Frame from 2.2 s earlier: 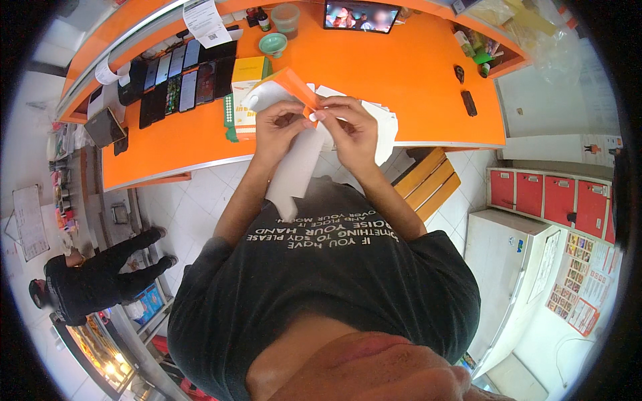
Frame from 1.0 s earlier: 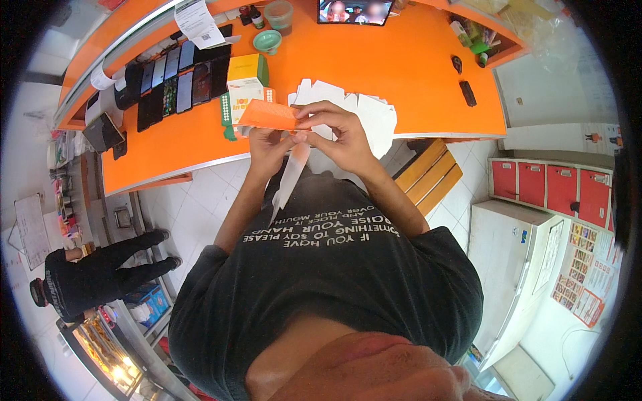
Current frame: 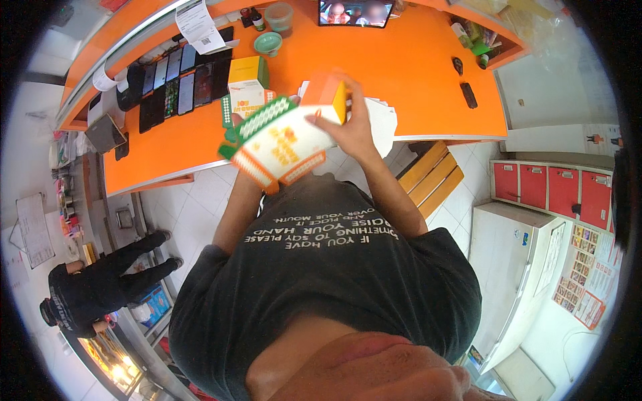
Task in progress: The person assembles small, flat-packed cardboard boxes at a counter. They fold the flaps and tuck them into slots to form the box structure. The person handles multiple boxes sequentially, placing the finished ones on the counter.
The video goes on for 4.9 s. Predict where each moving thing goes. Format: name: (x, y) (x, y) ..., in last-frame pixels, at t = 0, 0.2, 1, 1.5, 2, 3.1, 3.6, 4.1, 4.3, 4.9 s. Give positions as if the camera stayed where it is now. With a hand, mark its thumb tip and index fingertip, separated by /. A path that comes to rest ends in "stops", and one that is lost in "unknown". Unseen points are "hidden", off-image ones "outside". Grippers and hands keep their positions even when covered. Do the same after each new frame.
yellow, orange and green cardboard food box: (289, 132) (284, 116) (243, 90) stops
yellow, orange and green cardboard food box: (375, 120) (375, 120) (375, 120) (375, 120) (339, 119) (265, 113) (199, 177) (157, 207) (159, 195) (139, 196)
left hand: (230, 119)/(282, 103) (224, 128)/(265, 100) (268, 131)/(253, 124) (280, 130)/(267, 117) (290, 130)/(283, 117) (274, 111)/(275, 94) (265, 116)/(281, 100) (309, 134)/(314, 123) (308, 126)/(309, 121) (303, 122)/(302, 111)
right hand: (308, 122)/(331, 77) (292, 99)/(308, 65) (250, 93)/(244, 69) (368, 117)/(376, 98) (370, 114)/(375, 105) (324, 125)/(322, 119) (313, 127)/(308, 117) (317, 129)/(317, 119) (316, 125)/(318, 108) (331, 121)/(326, 97)

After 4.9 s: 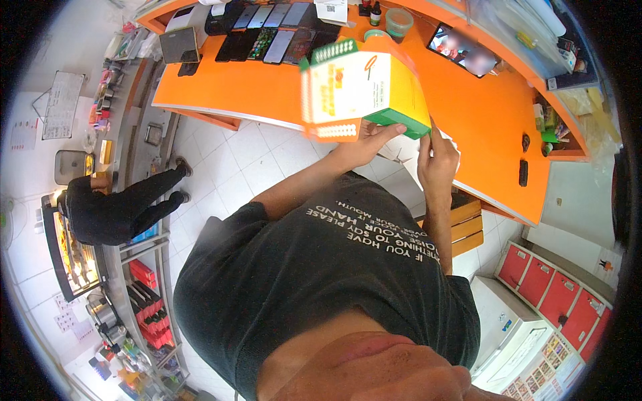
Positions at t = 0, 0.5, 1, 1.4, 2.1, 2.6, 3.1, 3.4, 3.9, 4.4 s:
yellow, orange and green cardboard food box: (369, 92) (362, 110) (346, 113) (347, 117) (406, 115) (406, 110) (398, 103) (409, 114) (424, 140) (408, 107)
left hand: (399, 126)/(401, 116) (393, 121)/(398, 120) (389, 140)/(386, 131) (379, 128)/(383, 126) (348, 92)/(383, 95) (388, 123)/(387, 114) (378, 126)/(389, 121) (392, 138)/(401, 123) (388, 166)/(395, 159) (385, 139)/(391, 126)
right hand: (418, 138)/(424, 115) (400, 137)/(408, 126) (398, 140)/(395, 135) (389, 140)/(393, 128) (411, 143)/(415, 134) (405, 145)/(409, 138) (390, 146)/(394, 137) (393, 147)/(398, 133) (401, 155)/(429, 120) (405, 141)/(432, 119)

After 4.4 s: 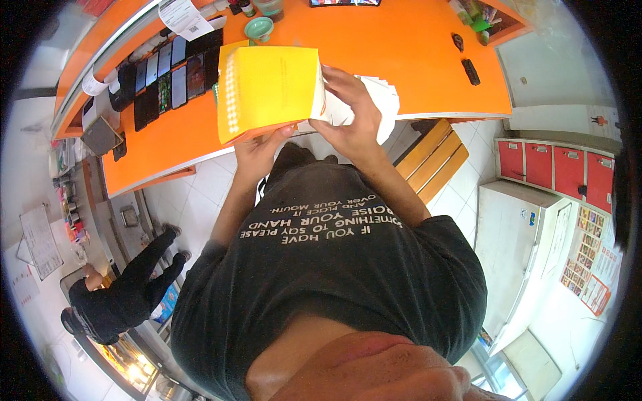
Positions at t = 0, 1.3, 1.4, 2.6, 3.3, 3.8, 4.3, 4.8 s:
yellow, orange and green cardboard food box: (273, 92) (264, 122) (256, 121) (240, 62) (260, 57) stops
yellow, orange and green cardboard food box: (381, 102) (381, 102) (381, 102) (381, 102) (342, 97) (397, 74) (277, 91) (269, 125)
left hand: (289, 127)/(287, 111) (256, 124)/(274, 108) (248, 124)/(269, 107) (269, 122)/(252, 108) (287, 109)/(280, 95) (295, 108)/(304, 100) (277, 100)/(265, 86) (269, 107)/(260, 91)
right hand: (309, 116)/(319, 81) (293, 116)/(305, 62) (292, 121)/(298, 66) (300, 73)/(302, 48) (369, 99)/(372, 89) (355, 96)/(345, 83) (317, 104)/(311, 100) (297, 111)/(292, 104)

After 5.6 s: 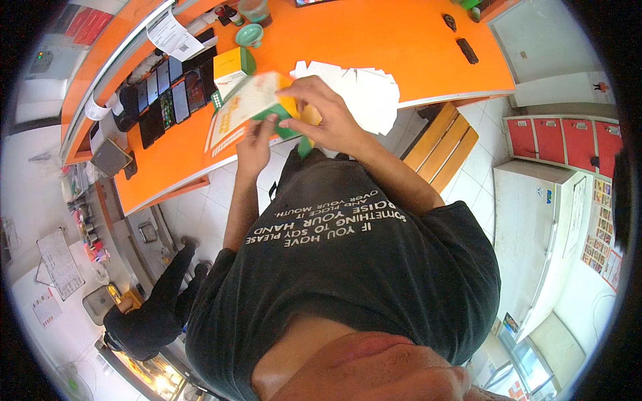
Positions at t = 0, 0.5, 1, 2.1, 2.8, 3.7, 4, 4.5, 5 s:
yellow, orange and green cardboard food box: (263, 108) (259, 104) (261, 104) (255, 105) (277, 111) (252, 93) (255, 109) (300, 104) (276, 92)
left hand: (270, 119)/(271, 108) (273, 112)/(264, 97) (278, 107)/(278, 97) (289, 122)/(288, 110) (233, 111)/(251, 97) (276, 117)/(276, 109) (272, 122)/(272, 103) (288, 130)/(295, 118) (284, 126)/(288, 117)
right hand: (287, 120)/(281, 95) (311, 103)/(309, 86) (298, 122)/(296, 112) (297, 118)/(293, 116) (308, 123)/(291, 101) (289, 125)/(290, 118) (287, 130)/(282, 120) (300, 126)/(292, 85) (296, 149)/(293, 79)

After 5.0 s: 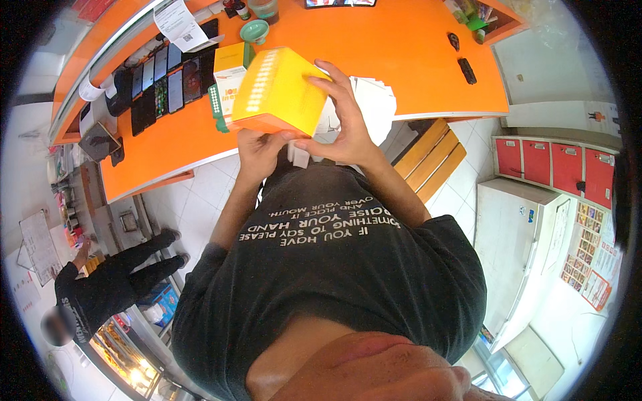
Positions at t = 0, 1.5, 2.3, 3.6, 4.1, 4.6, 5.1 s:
yellow, orange and green cardboard food box: (281, 94) (271, 101) (222, 85) (236, 59) stops
yellow, orange and green cardboard food box: (371, 102) (371, 102) (371, 102) (331, 103) (311, 70) (250, 101) (246, 134)
left hand: (285, 129)/(289, 121) (283, 103)/(282, 91) (188, 127)/(219, 95) (277, 111)/(264, 97) (306, 119)/(312, 106) (284, 101)/(270, 84) (263, 116)/(274, 100)
right hand: (296, 154)/(302, 84) (296, 113)/(290, 104) (242, 78)/(225, 54) (365, 102)/(371, 94) (359, 99)/(353, 90) (318, 111)/(316, 103) (296, 124)/(289, 112)

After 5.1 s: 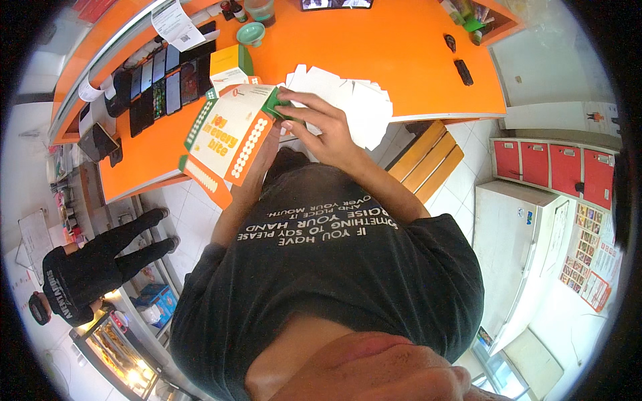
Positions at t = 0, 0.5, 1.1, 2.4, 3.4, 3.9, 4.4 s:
yellow, orange and green cardboard food box: (237, 134) (242, 105) (246, 88) (223, 112) (246, 101) (242, 104) (218, 119)
left hand: (257, 117)/(268, 101) (288, 125)/(288, 110) (272, 107)/(263, 93) (283, 120)/(276, 106) (216, 102)/(247, 81) (282, 139)/(270, 97) (260, 129)/(253, 112)
right hand: (288, 124)/(281, 113) (299, 121)/(290, 107) (310, 105)/(313, 81) (287, 116)/(286, 114) (317, 114)/(314, 105) (295, 132)/(289, 116) (293, 139)/(290, 131)

